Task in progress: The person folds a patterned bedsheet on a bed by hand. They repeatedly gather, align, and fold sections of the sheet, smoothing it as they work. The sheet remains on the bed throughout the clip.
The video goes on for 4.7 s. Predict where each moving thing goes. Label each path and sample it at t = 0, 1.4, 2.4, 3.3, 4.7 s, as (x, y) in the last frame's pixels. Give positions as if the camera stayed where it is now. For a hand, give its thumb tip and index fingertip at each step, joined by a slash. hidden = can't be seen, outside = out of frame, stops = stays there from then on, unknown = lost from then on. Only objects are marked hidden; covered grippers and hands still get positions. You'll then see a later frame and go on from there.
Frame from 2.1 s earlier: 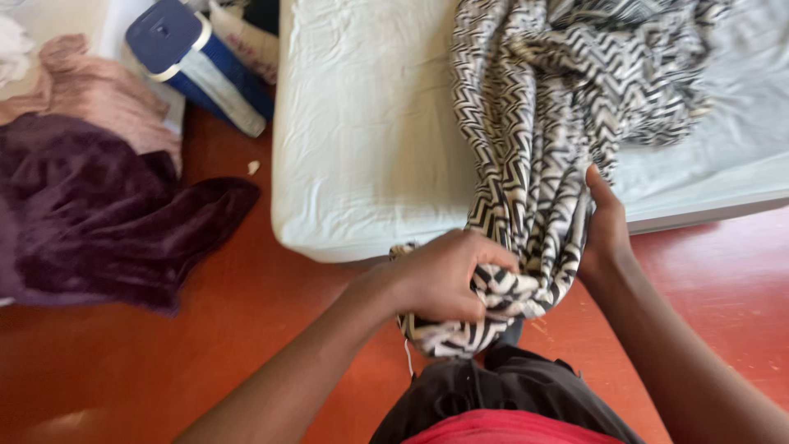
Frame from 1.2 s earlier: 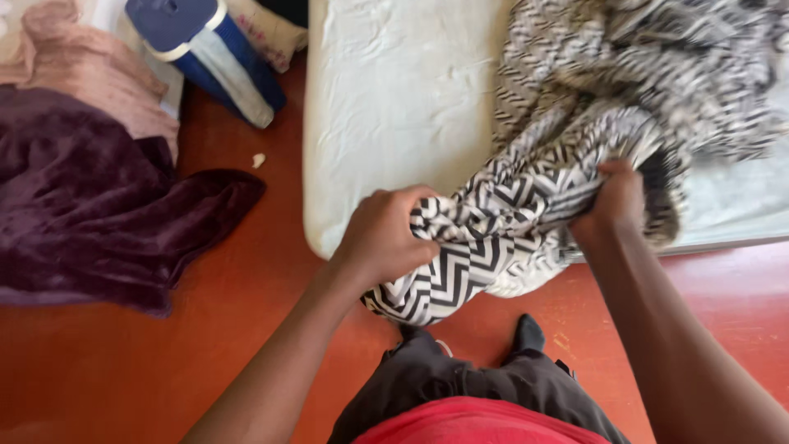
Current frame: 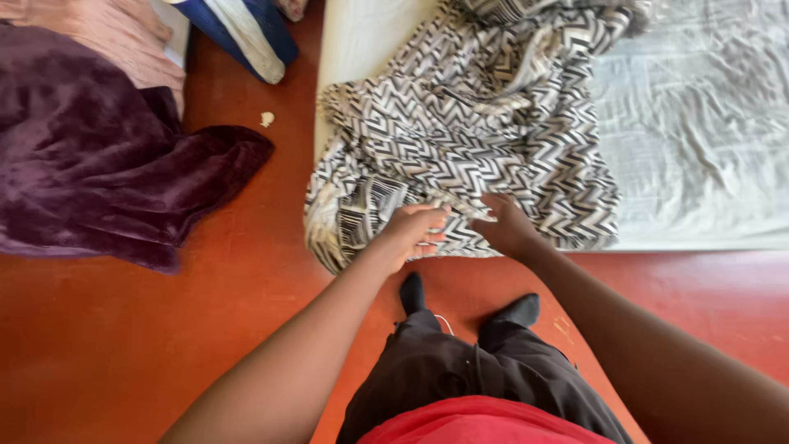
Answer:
black and white patterned bedsheet: (481, 136) (587, 137) (738, 36) outside outside
left hand: (444, 208)/(439, 212) (670, 157)/(637, 169) outside/(781, 186) outside outside
right hand: (468, 222)/(481, 198) outside outside outside outside

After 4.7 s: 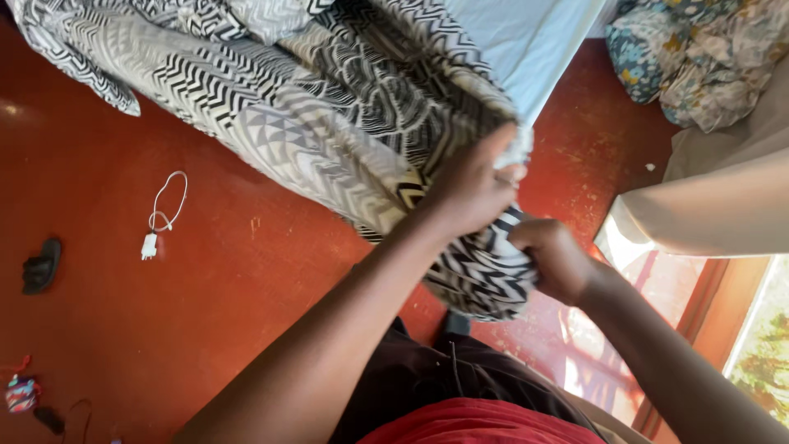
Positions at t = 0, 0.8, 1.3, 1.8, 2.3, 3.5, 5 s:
black and white patterned bedsheet: (345, 117) (314, 83) (391, 52) (391, 52) (359, 55) (328, 45) (266, 85)
left hand: (517, 173)/(522, 143) (379, 209)/(383, 211) (199, 98)/(210, 102) (117, 11)/(129, 18) outside outside outside
right hand: (511, 243)/(488, 244) (418, 229)/(414, 229) (311, 86)/(307, 93) (269, 27)/(270, 41) outside outside outside

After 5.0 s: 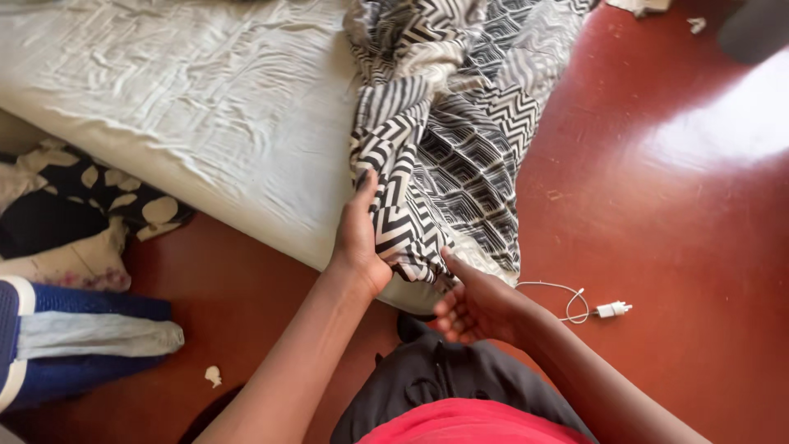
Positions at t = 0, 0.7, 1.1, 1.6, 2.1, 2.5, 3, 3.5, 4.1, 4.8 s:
black and white patterned bedsheet: (450, 130) (448, 137) (467, 119) (482, 118) (480, 133) (484, 157) (492, 151) (468, 146) (444, 116) (431, 144)
left hand: (369, 174)/(394, 183) (333, 211)/(358, 218) (312, 215)/(337, 195) (363, 317)/(361, 299) (303, 196)/(355, 238) (328, 237)/(341, 224) (257, 251)/(285, 223) (153, 140)/(217, 157) (60, 182)/(45, 178) (105, 103)/(136, 105)
right hand: (448, 260)/(441, 309) (521, 298)/(502, 286) (579, 285)/(581, 283) (375, 254)/(419, 245) (331, 300)/(331, 299) (299, 332)/(300, 343) (338, 171)/(345, 178) (208, 248)/(195, 252) (174, 128)/(176, 148) (170, 184)/(213, 185)

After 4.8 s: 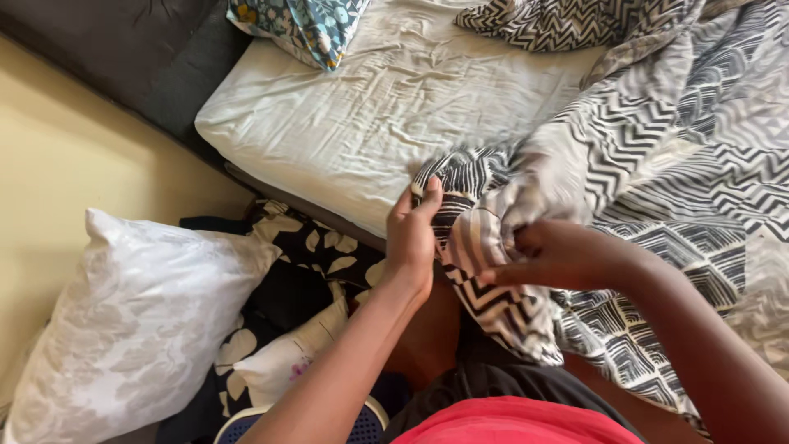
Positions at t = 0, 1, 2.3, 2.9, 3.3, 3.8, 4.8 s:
black and white patterned bedsheet: (641, 197) (621, 169) (563, 135) (502, 141) (492, 152) (492, 152) (584, 129)
left hand: (432, 181)/(445, 180) (387, 108)/(393, 134) (330, 161)/(326, 159) (237, 158)/(245, 148) (230, 138)/(245, 122) (204, 106)/(209, 103) (439, 216)/(444, 218)
right hand: (498, 271)/(524, 268) (410, 149)/(430, 175) (390, 103)/(393, 132) (297, 89)/(309, 57) (238, 119)/(254, 82) (245, 95)/(253, 70) (514, 287)/(515, 276)

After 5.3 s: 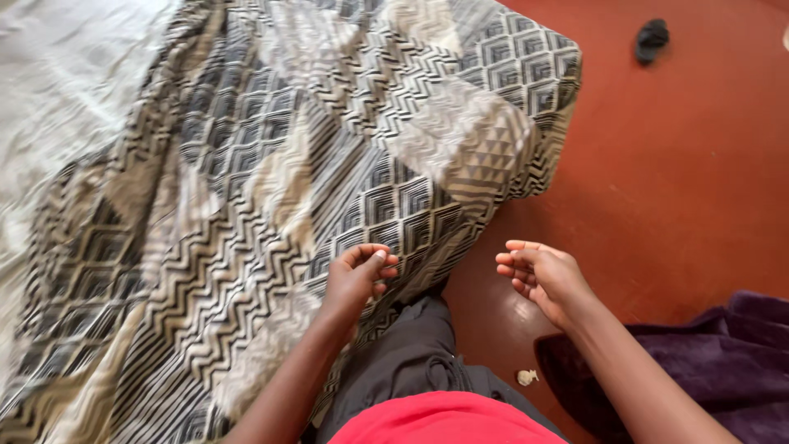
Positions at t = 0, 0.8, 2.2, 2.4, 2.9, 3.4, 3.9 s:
black and white patterned bedsheet: (284, 185) (284, 185) (289, 142) (295, 129) (284, 130) stops
left hand: (383, 255)/(388, 254) (425, 51)/(439, 65) outside/(502, 7) outside/(499, 9) outside outside outside
right hand: (522, 255)/(511, 247) (544, 122)/(539, 126) (586, 30)/(578, 39) (625, 49)/(614, 57) (562, 12)/(562, 22) outside outside

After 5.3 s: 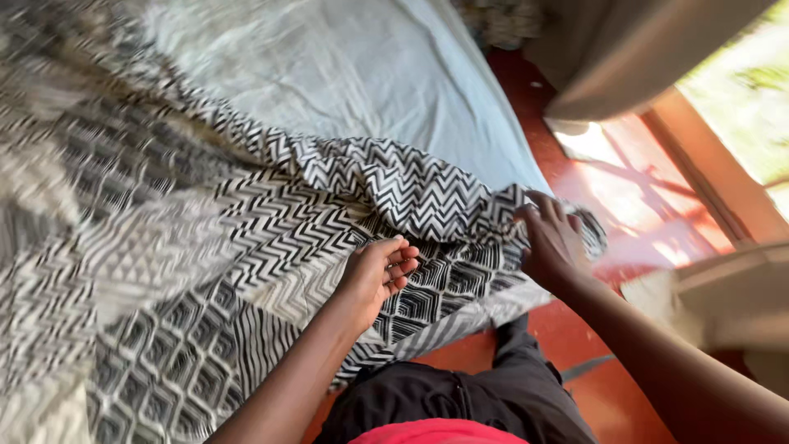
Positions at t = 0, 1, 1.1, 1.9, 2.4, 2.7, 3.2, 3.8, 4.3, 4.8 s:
black and white patterned bedsheet: (234, 247) (260, 259) (260, 260) (220, 272) (209, 267) (190, 262) (208, 244) (203, 294) (225, 274) (186, 274)
left hand: (393, 240)/(402, 247) (593, 217)/(575, 210) (591, 217)/(573, 210) (597, 150)/(570, 193) (584, 121)/(572, 123) (576, 132)/(567, 133) (510, 4)/(515, 60) outside outside outside
right hand: (526, 252)/(515, 221) (557, 177)/(562, 206) (570, 178)/(576, 204) (603, 192)/(597, 212) (559, 106)/(546, 127) (456, 91)/(451, 113) (586, 37)/(574, 42) outside outside outside

